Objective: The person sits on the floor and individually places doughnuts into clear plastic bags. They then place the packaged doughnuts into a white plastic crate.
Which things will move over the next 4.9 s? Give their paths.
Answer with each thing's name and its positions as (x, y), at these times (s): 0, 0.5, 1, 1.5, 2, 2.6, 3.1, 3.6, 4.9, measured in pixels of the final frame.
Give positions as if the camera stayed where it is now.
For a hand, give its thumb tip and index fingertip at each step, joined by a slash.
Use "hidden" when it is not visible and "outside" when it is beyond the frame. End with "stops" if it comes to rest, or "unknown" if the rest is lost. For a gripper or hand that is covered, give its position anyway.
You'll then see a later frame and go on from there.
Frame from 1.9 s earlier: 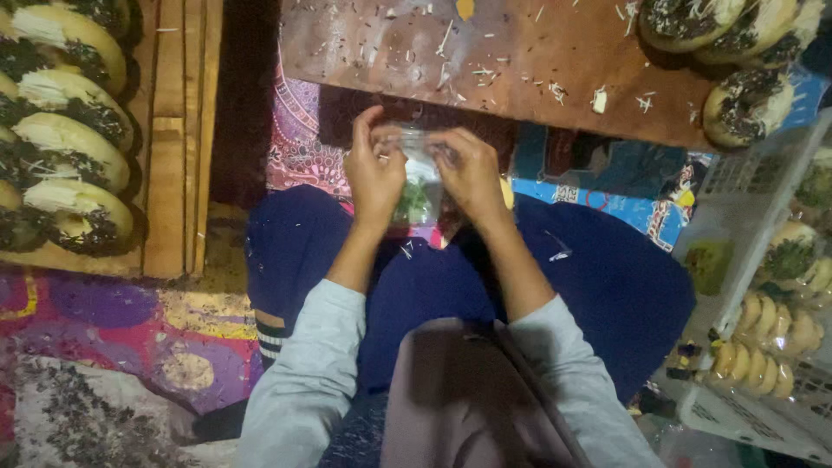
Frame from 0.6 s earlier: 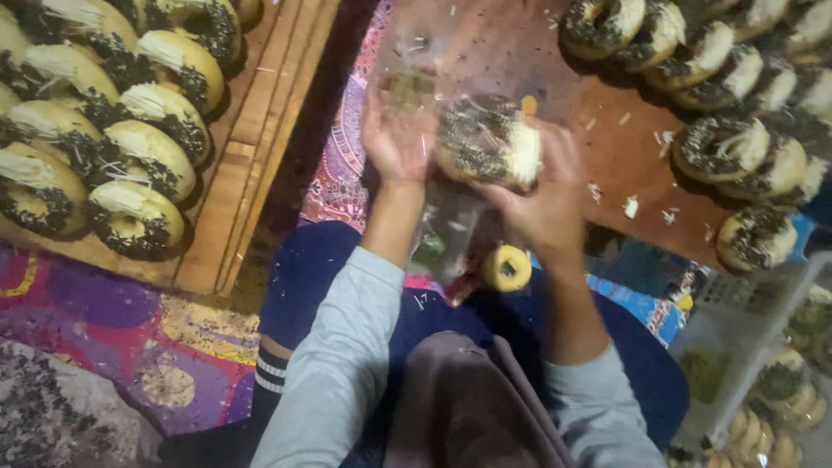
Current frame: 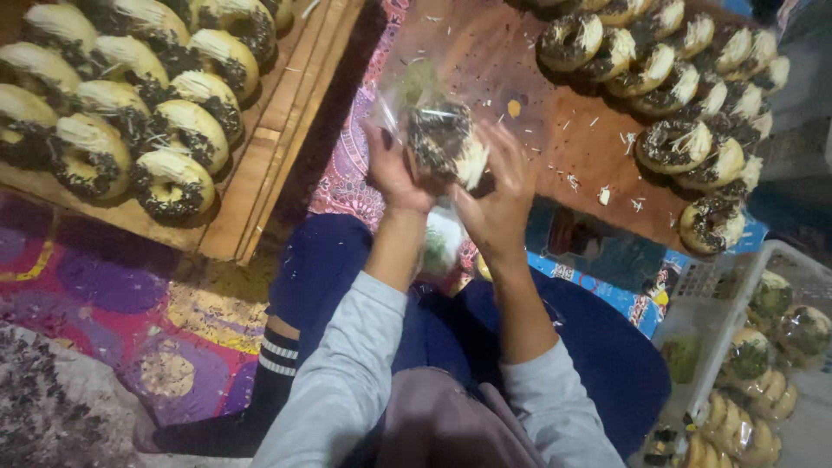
doughnut with chocolate and cheese topping: (446, 146) (440, 169) (427, 184) (367, 295) (358, 326) (361, 305) (355, 285) (360, 295) (365, 336)
clear plastic bag with green logo: (426, 114) (436, 158) (427, 189) (367, 295) (358, 324) (361, 302) (357, 285) (364, 297) (365, 336)
left hand: (374, 121)/(423, 91) (386, 133)/(411, 105) (468, 270)/(465, 241) (344, 293)/(349, 282) (328, 286)/(335, 277) (331, 318)/(321, 286) (321, 305)/(330, 309) (329, 317)/(333, 321) (335, 302)/(343, 307)
right hand: (453, 185)/(475, 126) (442, 204)/(474, 155) (437, 212)/(466, 167) (383, 294)/(391, 275) (349, 321)/(335, 301) (389, 319)/(387, 273) (397, 281)/(393, 282) (406, 288)/(412, 298) (375, 355)/(361, 326)

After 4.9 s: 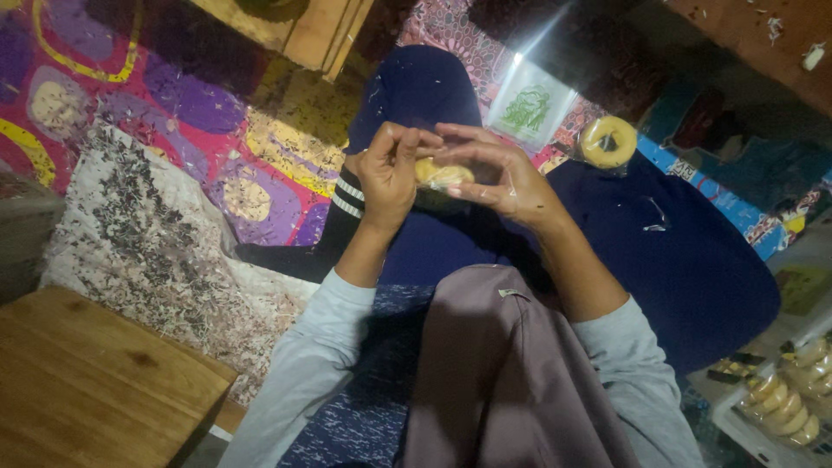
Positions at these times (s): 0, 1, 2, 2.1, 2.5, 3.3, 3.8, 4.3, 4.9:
doughnut with chocolate and cheese topping: (443, 175) (451, 133) (642, 140) (663, 130) (661, 120) outside outside outside outside
clear plastic bag with green logo: (443, 175) (453, 133) (641, 143) (662, 133) (660, 122) outside outside outside outside
doughnut in a clear wrapper: (607, 142) (607, 142) (607, 142) (605, 143) (595, 150) outside outside outside hidden
left hand: (415, 132)/(421, 144) (401, 96)/(412, 102) (539, 146)/(528, 149) (577, 112)/(564, 106) (588, 134)/(588, 124) (690, 207)/(738, 182) (492, 96)/(485, 82) (491, 90)/(484, 78) (686, 252)/(743, 230)
right hand: (454, 195)/(441, 163) (506, 102)/(501, 122) (616, 131)/(600, 123) (645, 127)/(632, 130) (657, 121)/(634, 137) outside outside outside (742, 161)/(737, 145)

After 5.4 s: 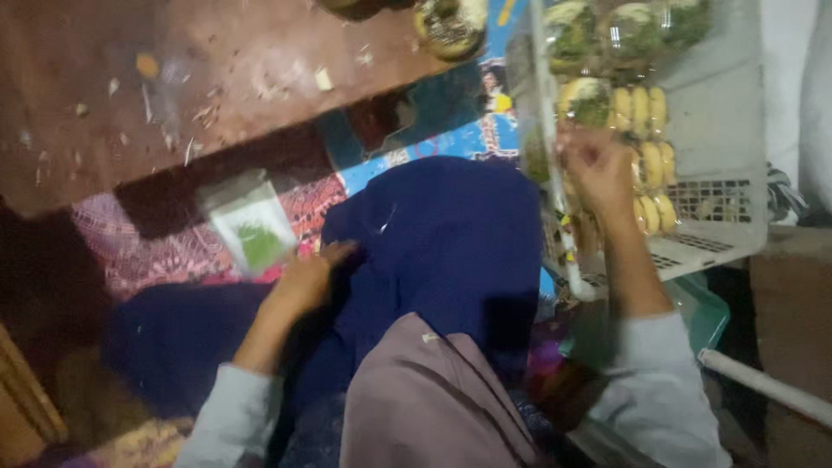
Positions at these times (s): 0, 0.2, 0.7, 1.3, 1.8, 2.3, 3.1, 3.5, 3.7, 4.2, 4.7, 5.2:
doughnut with chocolate and cheese topping: outside outside outside outside outside outside outside outside outside outside (126, 145) (130, 176)
clear plastic bag with green logo: hidden hidden hidden hidden (284, 202) (275, 202) (285, 218) (282, 175) (226, 163) (77, 122) (84, 131) (139, 177)
left hand: (330, 275)/(347, 246) (336, 277)/(340, 271) (260, 242)/(255, 221) (265, 223)/(241, 194) (272, 202)/(266, 185) (264, 196)/(255, 193) (275, 218)/(227, 181) (282, 192)/(257, 181) (218, 172)/(159, 139) (51, 126)/(57, 95) (35, 151)/(35, 95) (175, 235)/(71, 229)
right hand: (562, 151)/(562, 145) (649, 57)/(654, 47) (629, 160)/(628, 140) (587, 215)/(582, 191) (663, 97)/(671, 86) (540, 175)/(529, 159) (322, 183)/(310, 171) (282, 195)/(247, 149) (246, 195)/(199, 165) outside (199, 183)/(153, 97) (200, 204)/(147, 128)

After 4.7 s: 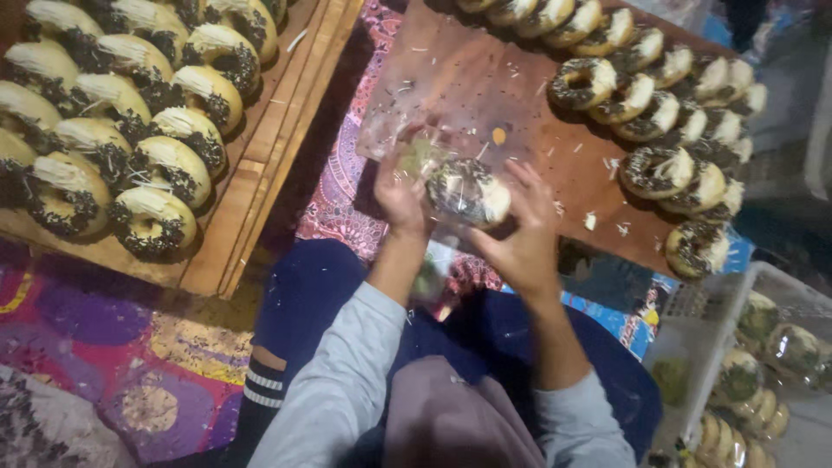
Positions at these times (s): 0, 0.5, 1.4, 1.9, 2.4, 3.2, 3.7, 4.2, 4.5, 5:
doughnut with chocolate and cheese topping: (468, 194) (457, 219) (314, 395) (338, 385) (351, 363) (422, 288) (502, 278) (500, 287) stops
clear plastic bag with green logo: (426, 162) (450, 231) (310, 400) (335, 390) (350, 366) (423, 289) (502, 278) (500, 287) stops
doughnut with chocolate and cheese topping: (581, 83) (581, 83) (581, 83) (581, 83) (581, 83) (581, 83) (581, 83) (581, 83) (581, 83) (562, 89)
clear plastic bag with green logo: hidden hidden hidden hidden hidden hidden (427, 248) (453, 253) (493, 223) (444, 151)
left hand: (383, 150)/(409, 125) (471, 265)/(409, 218) (303, 329)/(313, 320) (322, 332)/(325, 320) (307, 311)/(324, 298) (394, 291)/(391, 292) (424, 232)/(425, 228) (442, 214)/(443, 200) (484, 234)/(473, 198) (416, 132)/(435, 128)
right hand: (471, 236)/(502, 180) (458, 247)/(491, 195) (331, 357)/(333, 348) (361, 310)/(354, 281) (373, 313)/(358, 299) (437, 268)/(441, 257) (470, 238)/(486, 228) (469, 246)/(470, 234) (478, 249)/(483, 219) (557, 121)/(602, 59)

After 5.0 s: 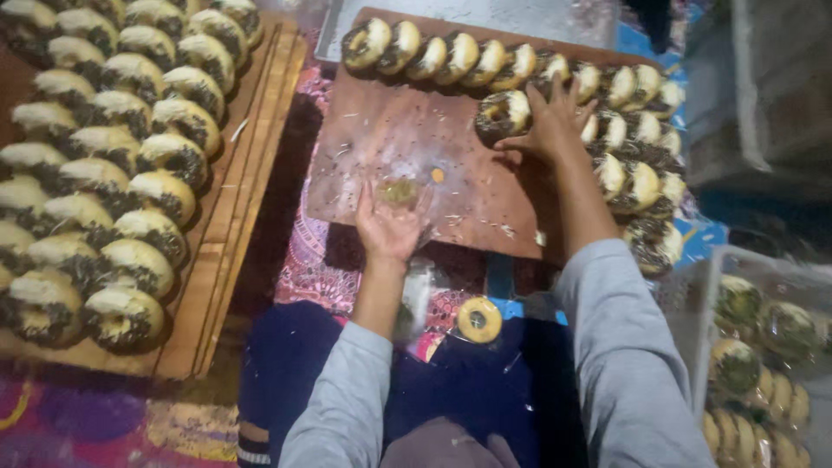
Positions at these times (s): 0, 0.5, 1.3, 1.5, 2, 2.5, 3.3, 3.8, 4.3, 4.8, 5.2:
doughnut with chocolate and cheese topping: (478, 320) (478, 320) (478, 320) (478, 320) (478, 320) (478, 320) (478, 320) (478, 320) (478, 320) (482, 305) (498, 304)
clear plastic bag with green logo: (478, 320) (478, 320) (478, 320) (478, 320) (478, 320) (478, 320) (478, 320) (478, 320) (478, 320) (482, 305) (498, 303)
doughnut with chocolate and cheese topping: (503, 117) (452, 209) (377, 297) (357, 348) (333, 390) (326, 371) (315, 374) (340, 374) (351, 331) (475, 294) (471, 289)
clear plastic bag with green logo: (398, 195) (413, 178) (379, 295) (360, 344) (335, 380) (327, 360) (316, 367) (340, 367) (354, 333) (475, 293) (470, 289)
left hand: (367, 182)/(385, 175) (368, 184)/(388, 152) (407, 350)/(398, 322) (331, 361)/(336, 355) (310, 354)/(311, 343) (293, 360)/(300, 349) (271, 372)/(280, 361) (281, 347)/(314, 338) (327, 354)/(330, 359) (479, 293)/(471, 293) (477, 300)/(467, 274)
right hand: (505, 147)/(534, 84) (444, 236)/(478, 184) (394, 304)/(400, 265) (376, 354)/(377, 339) (325, 373)/(307, 357) (374, 337)/(380, 316) (392, 292)/(388, 274) (357, 345)/(339, 339) (391, 328)/(392, 324) (486, 290)/(494, 283) (487, 391)/(471, 367)

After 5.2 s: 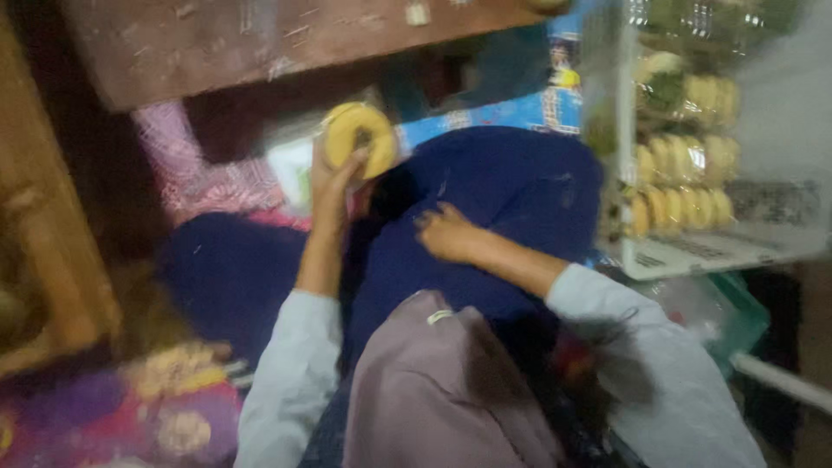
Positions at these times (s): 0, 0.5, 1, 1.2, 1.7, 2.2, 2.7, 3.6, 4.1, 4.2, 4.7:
doughnut with chocolate and cheese topping: (364, 146) (669, 132) (714, 136) (747, 138) (747, 138) (747, 138) hidden hidden hidden hidden hidden
clear plastic bag with green logo: (364, 146) (669, 132) (714, 136) (747, 138) (747, 138) (747, 138) hidden hidden hidden hidden hidden
doughnut with chocolate and cheese topping: (358, 139) (662, 111) (719, 96) (713, 103) stops
clear plastic bag with green logo: (358, 139) (662, 111) (719, 96) (713, 103) stops
doughnut with chocolate and cheese topping: outside outside outside outside outside outside outside (318, 44) (220, 145) (203, 211) (224, 306)
clear plastic bag with green logo: hidden hidden (315, 159) (282, 149) (296, 178) (344, 70) outside (328, 59) (214, 152) (200, 214) (210, 308)
left hand: (364, 150)/(345, 122) (469, 184)/(480, 158) (295, 166)/(295, 163) (301, 153)/(305, 127) (277, 145)/(256, 121) (332, 74)/(360, 35) outside (315, 67)/(323, 39) (304, 228)/(268, 196) (239, 255)/(225, 238) (194, 279)/(189, 262)
right hand: (424, 240)/(401, 223) (668, 116)/(644, 109) (706, 72)/(751, 49) (391, 104)/(404, 54) (331, 173)/(325, 135) (375, 120)/(348, 79) outside (327, 86)/(349, 11) (280, 183)/(247, 112) (252, 208)/(223, 168) (185, 341)/(140, 342)

